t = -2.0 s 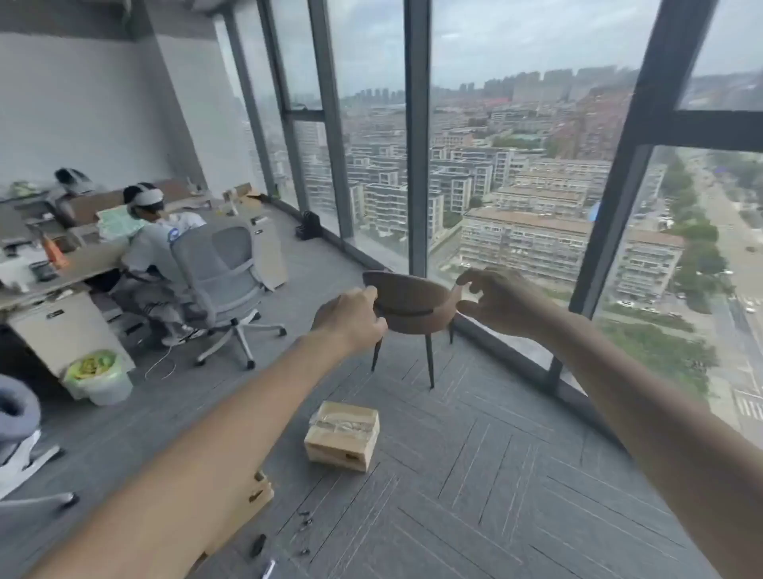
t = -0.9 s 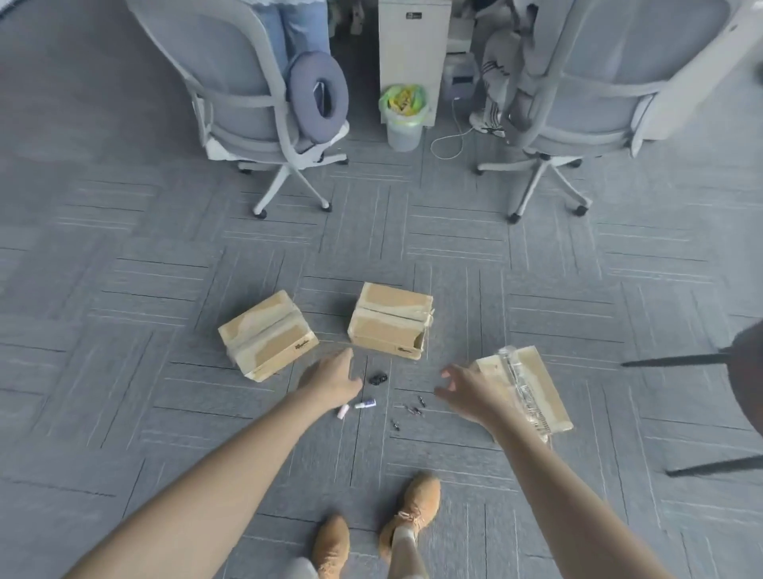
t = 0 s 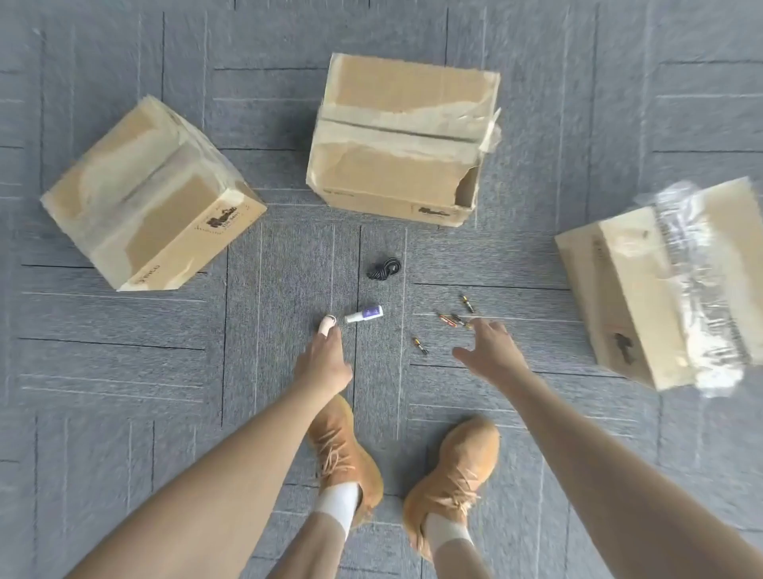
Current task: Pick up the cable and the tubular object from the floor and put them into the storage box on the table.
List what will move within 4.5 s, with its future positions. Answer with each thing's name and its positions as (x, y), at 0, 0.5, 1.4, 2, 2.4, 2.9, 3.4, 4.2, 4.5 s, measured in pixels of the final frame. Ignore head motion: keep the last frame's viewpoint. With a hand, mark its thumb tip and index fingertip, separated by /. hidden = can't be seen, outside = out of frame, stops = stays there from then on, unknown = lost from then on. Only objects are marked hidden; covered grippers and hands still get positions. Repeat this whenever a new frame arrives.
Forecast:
coiled black cable: (384, 270) (384, 270) (384, 270) (388, 268) (340, 285) (307, 322) (277, 339) hidden hidden
white tube with purple label: (364, 315) (364, 315) (364, 315) (364, 315) (364, 315) (353, 317) (332, 321) hidden hidden
bunch of small batteries: (449, 321) (449, 321) (426, 334) hidden hidden hidden hidden hidden hidden
left hand: (343, 362)/(337, 328) (331, 332)/(329, 315) (340, 287)/(340, 296) (380, 281)/(378, 263) (339, 299)/(333, 286) (315, 336)/(303, 327) (287, 352)/(275, 340) unknown
right hand: (453, 350)/(472, 325) (418, 329)/(462, 293) (425, 340)/(431, 323) (436, 345)/(427, 325) (403, 323)/(402, 335) (359, 321)/(361, 299) (331, 331)/(341, 331) unknown

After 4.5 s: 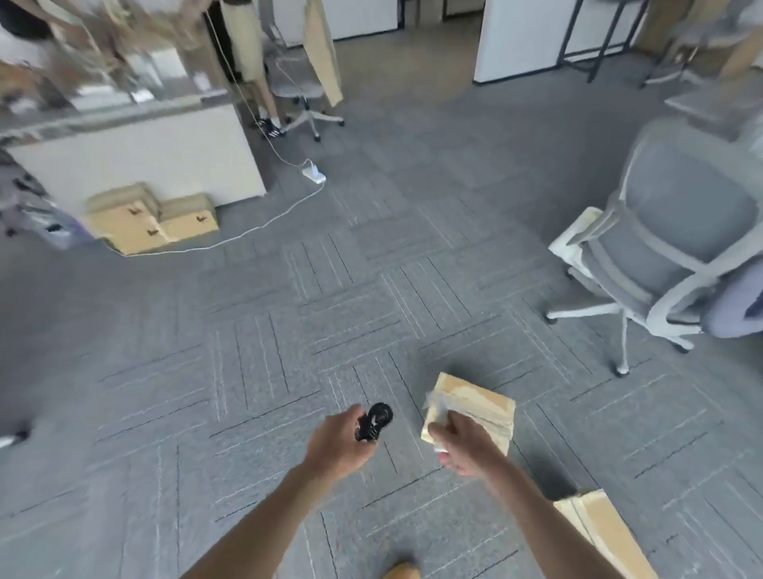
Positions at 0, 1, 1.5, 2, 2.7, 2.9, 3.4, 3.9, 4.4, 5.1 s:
coiled black cable: (374, 421) outside outside outside hidden outside outside outside outside outside
white tube with purple label: (440, 420) outside outside outside outside outside outside outside outside outside
left hand: (372, 443)/(365, 430) outside outside outside unknown
right hand: (429, 426)/(437, 436) outside outside outside outside outside outside outside outside outside

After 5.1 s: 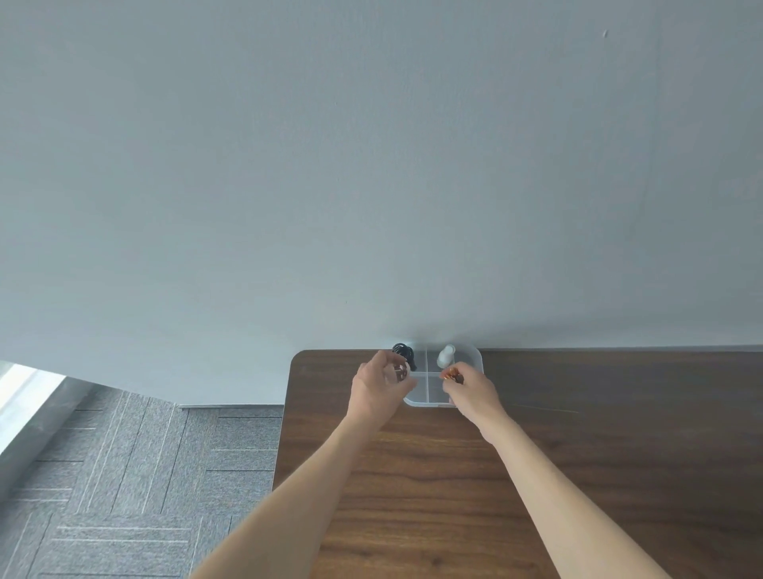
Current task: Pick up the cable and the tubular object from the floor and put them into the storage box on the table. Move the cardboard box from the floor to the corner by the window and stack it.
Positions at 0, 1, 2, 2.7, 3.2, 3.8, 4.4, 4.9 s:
small pink bottle: (395, 372) (416, 392) outside hidden hidden hidden hidden hidden
bunch of small batteries: (452, 376) (438, 391) outside hidden hidden hidden hidden hidden
left hand: (409, 380)/(404, 364) (405, 396)/(405, 383) outside unknown
right hand: (449, 384)/(440, 381) (457, 390)/(445, 383) outside unknown

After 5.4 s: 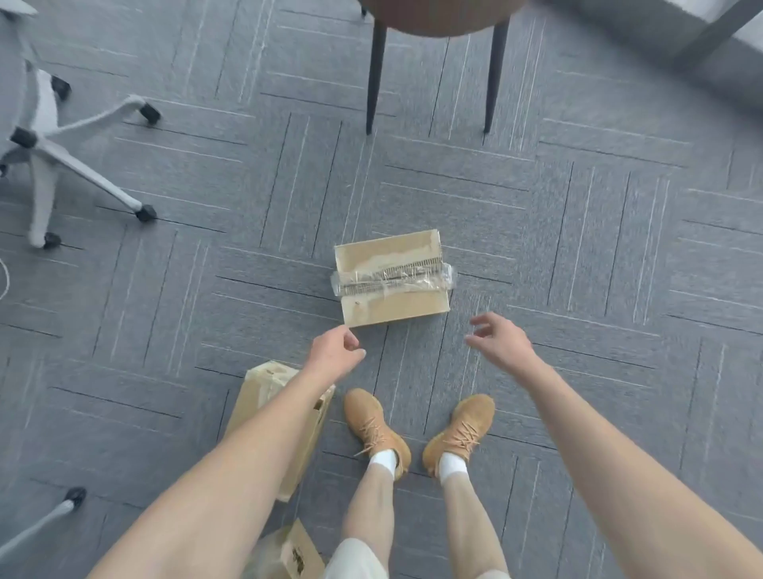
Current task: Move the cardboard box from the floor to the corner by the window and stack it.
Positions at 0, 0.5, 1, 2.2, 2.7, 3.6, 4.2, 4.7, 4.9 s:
cardboard box with crinkled clear tape: (392, 278) (392, 278) (395, 275) (455, 202) outside hidden hidden hidden hidden
left hand: (363, 352)/(358, 348) (370, 353)/(355, 346) (370, 336)/(353, 327) (408, 251)/(381, 234) outside unknown
right hand: (466, 339)/(469, 327) (433, 336)/(451, 321) (421, 322)/(439, 307) (493, 245)/(513, 228) outside unknown

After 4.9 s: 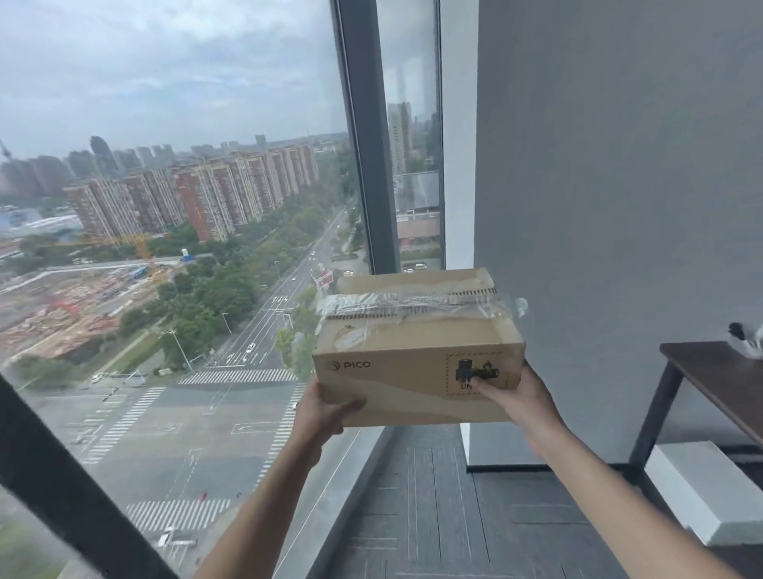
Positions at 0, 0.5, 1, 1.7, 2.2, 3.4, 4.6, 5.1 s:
cardboard box with crinkled clear tape: (418, 347) (394, 300) (411, 313) (421, 400) (428, 414) (432, 412) (432, 412) hidden
left hand: (364, 402)/(347, 380) (362, 318)/(352, 313) (386, 324)/(378, 321) (401, 413)/(394, 410) (410, 430)/(402, 424) (411, 431)/(406, 426) (550, 463)/(569, 457) outside
right hand: (469, 379)/(490, 356) (414, 304)/(427, 299) (427, 314)/(438, 311) (433, 403)/(445, 405) (440, 426)/(448, 423) (441, 430)/(451, 427) (587, 497)/(613, 501) unknown

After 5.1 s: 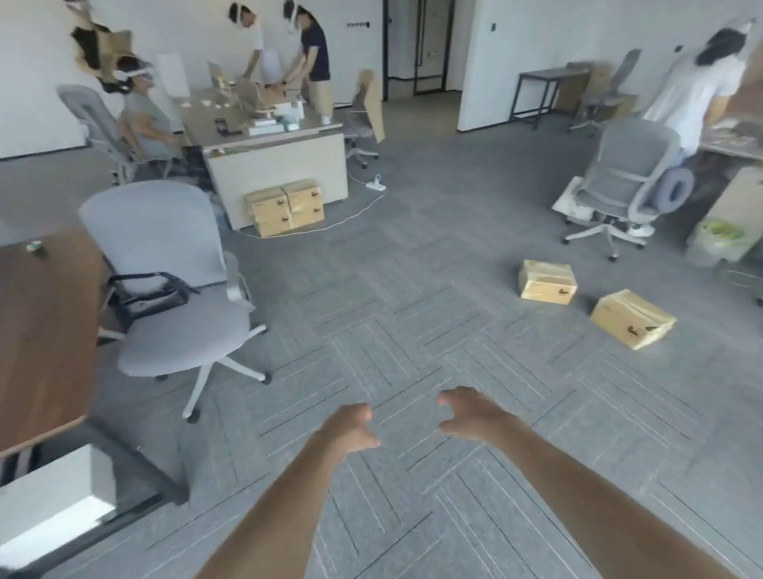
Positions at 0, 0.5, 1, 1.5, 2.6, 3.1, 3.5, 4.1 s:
left hand: (376, 443)/(367, 419) (527, 327)/(516, 316) (560, 255)/(557, 252) (592, 225)/(586, 224) (573, 224)/(566, 225) (552, 278)/(543, 277) (541, 294)/(527, 286) (541, 289)/(536, 287)
right hand: (444, 425)/(440, 399) (584, 336)/(584, 326) (609, 267)/(617, 265) (634, 231)/(639, 231) (601, 223)/(602, 227) (582, 279)/(585, 281) (573, 296)/(580, 296) (568, 291)/(572, 292)

